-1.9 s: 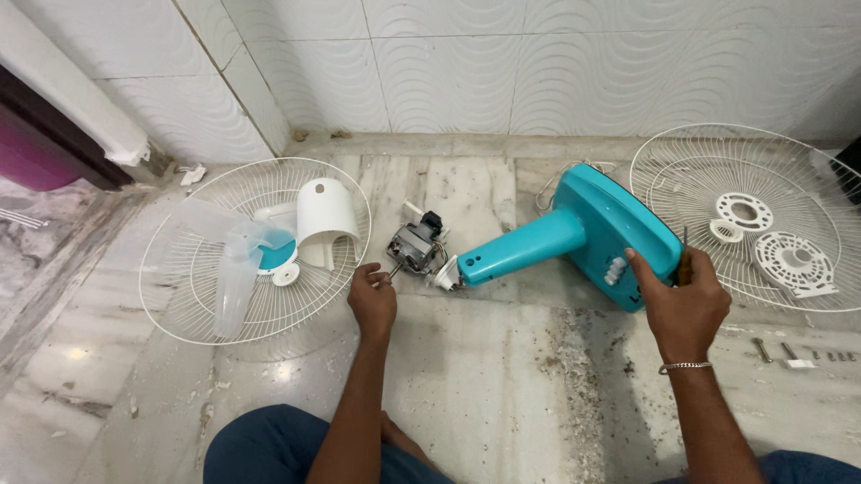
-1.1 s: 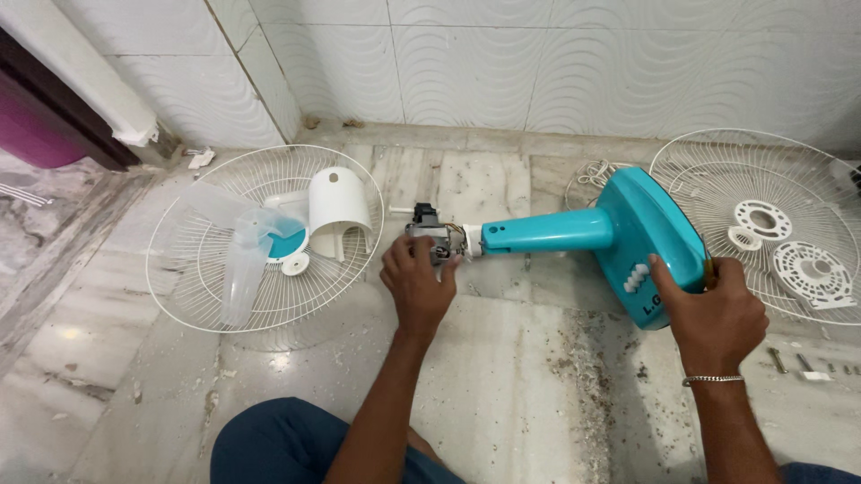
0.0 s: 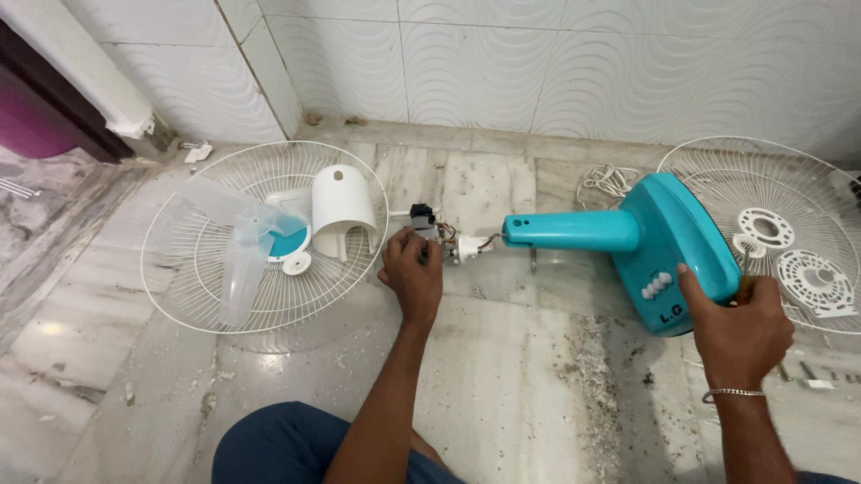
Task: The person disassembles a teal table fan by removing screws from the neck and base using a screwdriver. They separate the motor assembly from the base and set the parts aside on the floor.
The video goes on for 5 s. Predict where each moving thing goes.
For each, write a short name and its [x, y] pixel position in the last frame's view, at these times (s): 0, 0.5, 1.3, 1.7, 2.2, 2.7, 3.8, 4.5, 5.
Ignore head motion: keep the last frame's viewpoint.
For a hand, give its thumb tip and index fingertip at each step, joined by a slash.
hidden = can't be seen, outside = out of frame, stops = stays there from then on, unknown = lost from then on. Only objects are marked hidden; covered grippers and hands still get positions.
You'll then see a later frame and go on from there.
teal fan base with neck: [665, 249] [655, 253] [631, 276] [633, 282] [621, 271] [585, 250] [571, 271] stops
grey fan motor assembly: [424, 238] [430, 242] [439, 239] [444, 239] [444, 239] [444, 239] [450, 235] [443, 231] [434, 222]
yellow-handled screwdriver: [744, 285] [729, 285] [656, 287] [672, 272] [666, 269] [706, 266] [646, 275] stops
left hand: [435, 244]/[430, 245] [450, 257]/[443, 257] [494, 277]/[480, 250] [615, 406]/[599, 307] [596, 350]/[581, 278] [551, 285]/[534, 233] [494, 252]/[459, 237] [490, 281]/[434, 247] [453, 271]/[424, 234]
right hand: [684, 279]/[730, 301] [673, 279]/[722, 299] [636, 282]/[655, 261] [644, 270]/[653, 258] [638, 270]/[648, 238] [692, 263]/[673, 260] [627, 275]/[629, 258] stops

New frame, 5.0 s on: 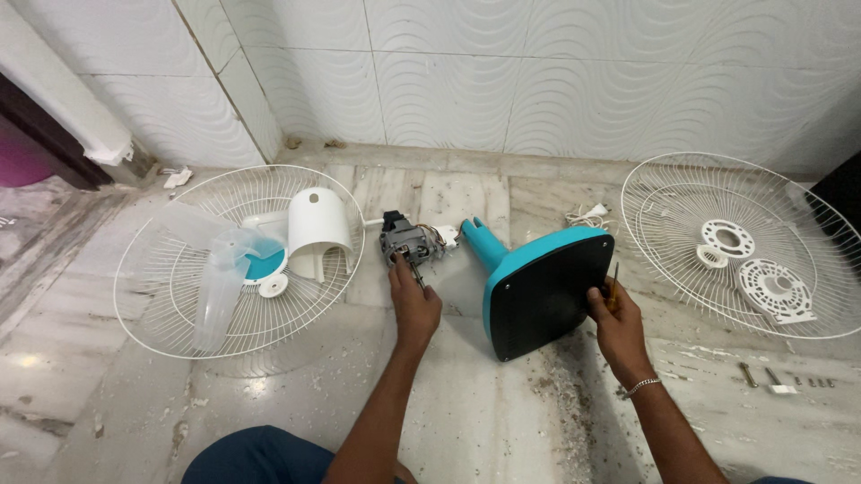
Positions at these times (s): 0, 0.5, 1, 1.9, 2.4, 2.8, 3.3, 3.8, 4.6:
teal fan base with neck: [541, 285] [541, 284] [539, 284] [539, 284] [539, 285] [537, 285] [528, 280] [521, 265] [494, 251]
grey fan motor assembly: [406, 242] [401, 225] [399, 222] [400, 221] [401, 210] stops
yellow-handled screwdriver: [612, 290] [612, 296] [609, 294] [609, 293] [606, 294] [601, 298] [594, 294] [579, 298] [595, 287]
left hand: [427, 289]/[397, 254] [399, 269]/[380, 245] [406, 270]/[376, 260] [397, 276]/[387, 276] [388, 255]/[383, 256] [428, 252]/[403, 240] [516, 285]/[481, 246] [499, 253]/[470, 227] [456, 241]/[436, 225]
right hand: [592, 290]/[592, 278] [586, 297]/[590, 278] [582, 296]/[586, 279] [581, 297]/[585, 282] [584, 298]/[591, 282] [581, 295]/[578, 281] [572, 295]/[571, 285] [558, 300]/[563, 280] [577, 285]/[567, 278]

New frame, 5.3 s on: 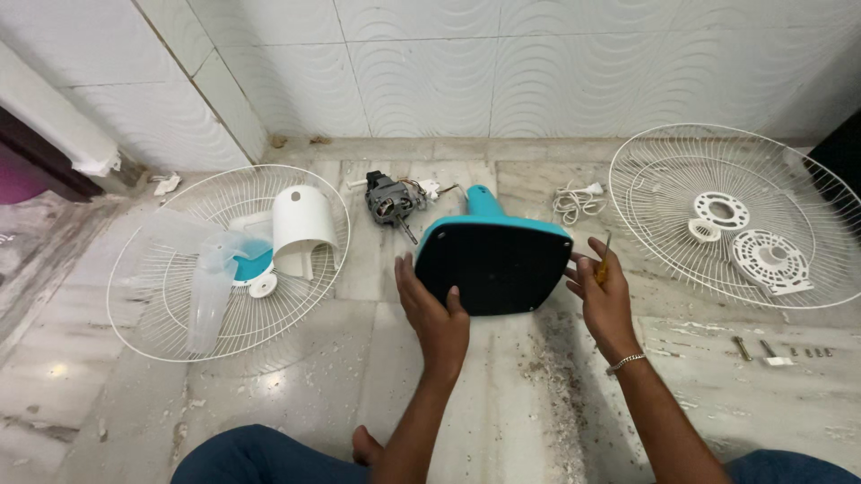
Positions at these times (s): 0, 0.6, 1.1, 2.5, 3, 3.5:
teal fan base with neck: [492, 259] [511, 265] [513, 265] [506, 264] stops
yellow-handled screwdriver: [601, 266] [597, 270] [571, 264] [545, 265] [535, 269] [560, 256]
left hand: [454, 287]/[403, 260] [469, 286]/[435, 264] [446, 311]/[407, 268] [458, 290]/[446, 241] [460, 283]/[444, 239] [461, 285]/[436, 241]
right hand: [583, 258]/[589, 238] [575, 265]/[579, 256] [580, 270]/[566, 263] [540, 280]/[546, 263] [526, 280]/[529, 255] [567, 259]/[563, 249]

